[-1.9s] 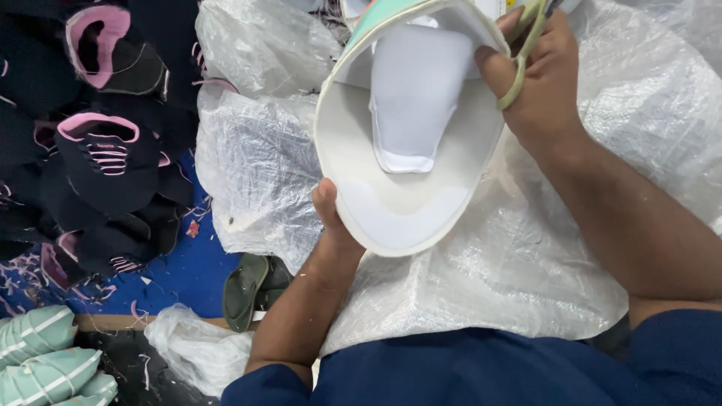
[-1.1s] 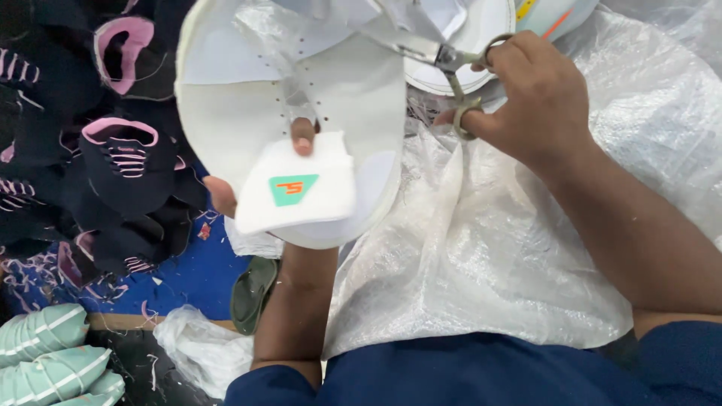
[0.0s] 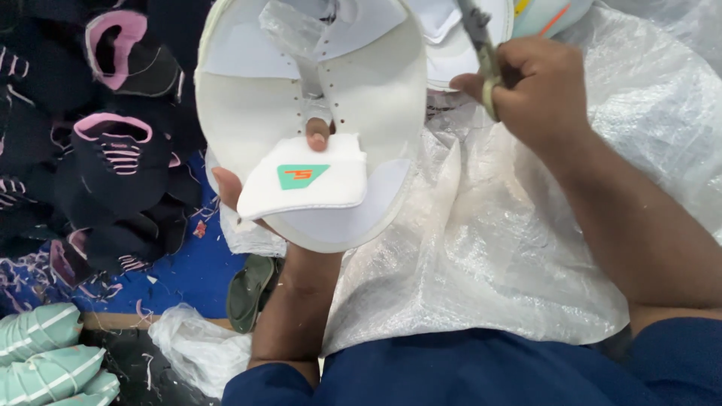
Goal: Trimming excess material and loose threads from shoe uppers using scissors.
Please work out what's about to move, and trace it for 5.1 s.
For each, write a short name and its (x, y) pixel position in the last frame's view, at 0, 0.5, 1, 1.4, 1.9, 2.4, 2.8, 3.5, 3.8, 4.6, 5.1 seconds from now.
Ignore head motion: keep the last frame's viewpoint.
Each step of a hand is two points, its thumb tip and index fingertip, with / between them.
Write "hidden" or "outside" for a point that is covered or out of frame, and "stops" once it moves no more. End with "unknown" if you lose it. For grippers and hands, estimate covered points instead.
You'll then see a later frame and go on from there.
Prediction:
metal scissors with yellowish handles: (481, 39) (509, 64) (498, 72) (498, 64) (481, 57) (434, 64) (438, 74) (419, 107) (406, 91) (405, 97) (410, 109)
white and mint shoe upper: (311, 115) (361, 115) (452, 95) (440, 112) (365, 119) (350, 110) (349, 112) (386, 129) (388, 127) (419, 107) (379, 122)
left hand: (208, 179)/(264, 95) (258, 187)/(321, 110) (450, 203)/(405, 98) (398, 161)/(415, 105) (294, 134)/(339, 104) (278, 121)/(329, 101) (275, 128)/(332, 96) (321, 127)/(381, 107) (331, 124)/(383, 114) (396, 129)/(392, 124) (329, 122)/(334, 123)
right hand: (454, 90)/(493, 88) (457, 116)/(482, 85) (441, 132)/(443, 102) (445, 126)/(460, 113) (444, 94)/(465, 86) (419, 104)/(454, 96) (420, 105)/(454, 94) (403, 129)/(416, 122) (396, 120)/(410, 115) (397, 116)/(411, 110) (411, 147)/(437, 113)

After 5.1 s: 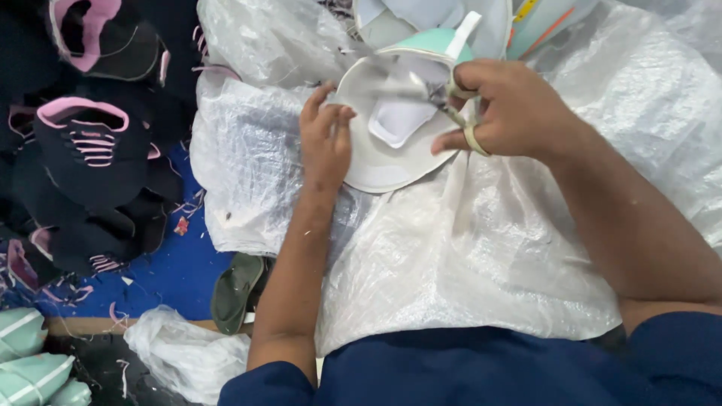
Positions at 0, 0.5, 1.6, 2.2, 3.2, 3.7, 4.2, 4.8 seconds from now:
metal scissors with yellowish handles: (438, 97) (439, 120) (651, 29) (576, 4) (471, 51) outside (464, 16) (487, 5)
white and mint shoe upper: (404, 111) (404, 111) outside outside stops
white and mint shoe upper: (426, 17) (426, 17) (426, 17) outside outside outside (327, 66) (384, 22)
white and mint shoe upper: (547, 23) (547, 23) (547, 23) (547, 23) (547, 23) outside outside outside
left hand: (343, 112)/(348, 113) (366, 115)/(364, 121) outside (434, 53)/(421, 18) (401, 46)/(404, 15) (327, 57)/(334, 37) (242, 93)/(277, 58) (339, 87)/(332, 65)
right hand: (439, 137)/(465, 102) (461, 155)/(489, 126) outside/(633, 10) outside/(514, 34) (481, 38)/(436, 92) (473, 39)/(469, 63) (450, 69)/(454, 75) (462, 50)/(464, 64)

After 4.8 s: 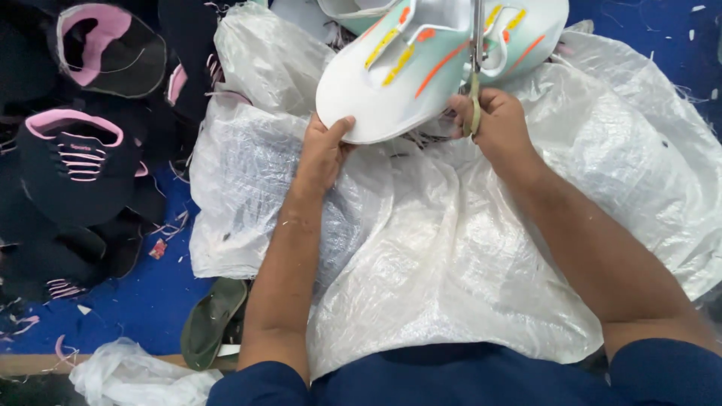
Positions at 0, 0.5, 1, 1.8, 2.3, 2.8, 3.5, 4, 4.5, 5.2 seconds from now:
metal scissors with yellowish handles: (476, 65) (454, 64) (458, 64) (459, 75) (433, 91) (427, 119) (418, 140) (410, 146) (412, 151) (416, 152)
white and mint shoe upper: (395, 70) (378, 73) (355, 102) (370, 119) (356, 129) (349, 122) (353, 124) (354, 124) (359, 127) (367, 130)
left hand: (351, 118)/(344, 101) (352, 125)/(337, 99) (358, 174)/(331, 152) (383, 139)/(375, 134) (374, 162)/(362, 145) (336, 119)/(337, 121) (329, 131)/(326, 135) (323, 133)/(320, 133) (341, 115)/(315, 98) (342, 145)/(343, 133)
right hand: (456, 97)/(456, 108) (444, 105)/(445, 112) (446, 104)/(449, 112) (450, 114)/(453, 120) (440, 128)/(447, 127) (448, 150)/(466, 139) (440, 174)/(457, 138) (441, 166)/(450, 150) (432, 187)/(451, 154) (438, 182)/(451, 157)

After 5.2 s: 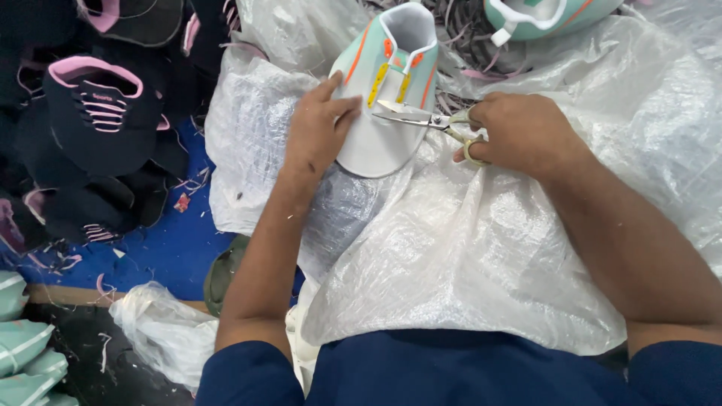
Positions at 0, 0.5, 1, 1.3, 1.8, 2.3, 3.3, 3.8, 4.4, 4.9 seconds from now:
metal scissors with yellowish handles: (438, 122) (441, 118) (434, 115) (447, 88) (470, 62) (433, 111) (492, 69) (460, 65) (440, 104) (448, 99)
white and mint shoe upper: (384, 92) (387, 94) (380, 91) (380, 91) (380, 93) (379, 91) (385, 89) (314, 72) (343, 81) (346, 78)
left hand: (355, 109)/(357, 96) (361, 117)/(356, 113) (343, 101)/(341, 98) (320, 85)/(318, 82) (361, 108)/(347, 74) (354, 109)/(353, 107) (402, 124)/(385, 86) (302, 59)/(334, 45) (291, 90)/(320, 72) (293, 118)/(319, 100)
right hand: (460, 159)/(479, 129) (473, 150)/(482, 119) (472, 136)/(480, 120) (470, 125)/(492, 97) (466, 118)/(501, 80) (465, 140)/(475, 114) (492, 99)/(514, 88) (481, 97)/(499, 85) (467, 132)/(479, 98) (492, 112)/(489, 88)

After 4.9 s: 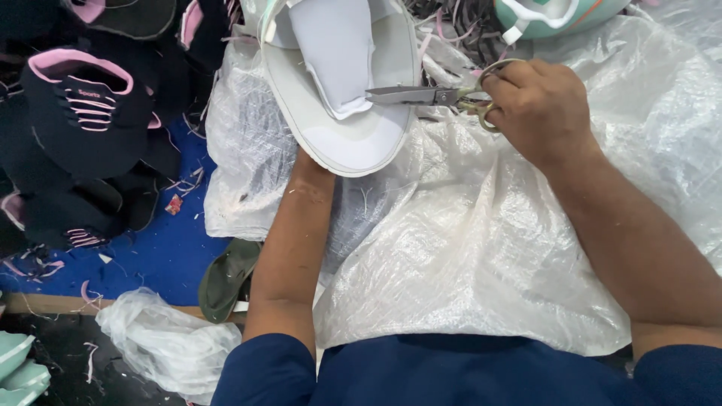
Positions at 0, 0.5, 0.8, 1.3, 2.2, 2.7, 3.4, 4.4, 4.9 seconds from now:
metal scissors with yellowish handles: (444, 97) (444, 98) (437, 104) (434, 110) (460, 93) (500, 68) (507, 70) (492, 44) (490, 41)
white and mint shoe upper: (341, 77) (339, 75) (347, 78) (362, 81) (364, 73) (395, 86) (425, 96) (389, 68) (397, 72)
left hand: (288, 117)/(313, 99) (304, 69)/(337, 47) (315, 71)/(347, 47) (315, 74)/(350, 48) (298, 76)/(357, 41) (324, 85)/(376, 62) (349, 107)/(424, 111) (325, 83)/(369, 113) (336, 83)/(376, 116)
right hand: (488, 110)/(486, 86) (476, 117)/(485, 100) (468, 125)/(480, 100) (473, 122)/(475, 101) (451, 143)/(488, 116) (469, 106)/(495, 76) (484, 88)/(490, 75) (489, 95)/(533, 64) (496, 94)/(530, 66)

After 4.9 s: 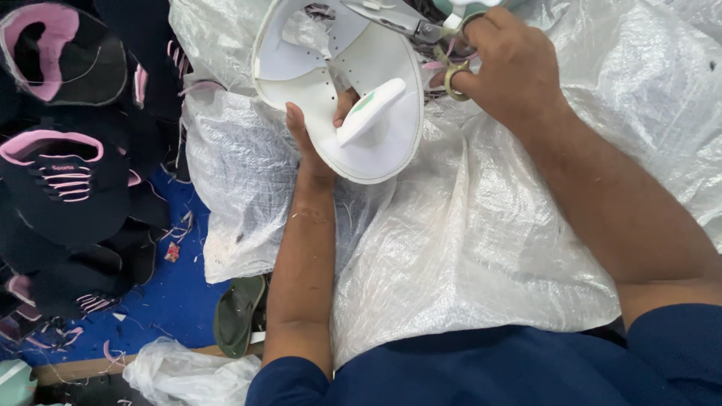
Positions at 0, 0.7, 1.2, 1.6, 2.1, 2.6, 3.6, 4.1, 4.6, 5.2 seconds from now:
metal scissors with yellowish handles: (426, 33) (444, 55) (468, 40) (462, 44) (478, 44) (421, 72) (430, 65) (434, 67) (470, 46) (422, 104)
white and mint shoe upper: (341, 83) (359, 91) (393, 107) (402, 117) (392, 83) (342, 131) (258, 102) (266, 91) (316, 82) (262, 115)
left hand: (283, 108)/(334, 129) (301, 107)/(347, 136) (336, 122)/(366, 149) (348, 125)/(389, 142) (327, 85)/(389, 81) (338, 87)/(386, 88) (355, 89)/(388, 105) (367, 92)/(392, 116) (386, 98)/(404, 118) (379, 98)/(397, 108)
right hand: (445, 81)/(470, 48) (445, 80)/(469, 55) (442, 57)/(460, 53) (439, 70)/(461, 65) (459, 44)/(465, 47) (425, 108)/(424, 109) (419, 114)/(454, 101) (423, 113)/(457, 98) (440, 71)/(453, 62) (421, 143)/(430, 131)

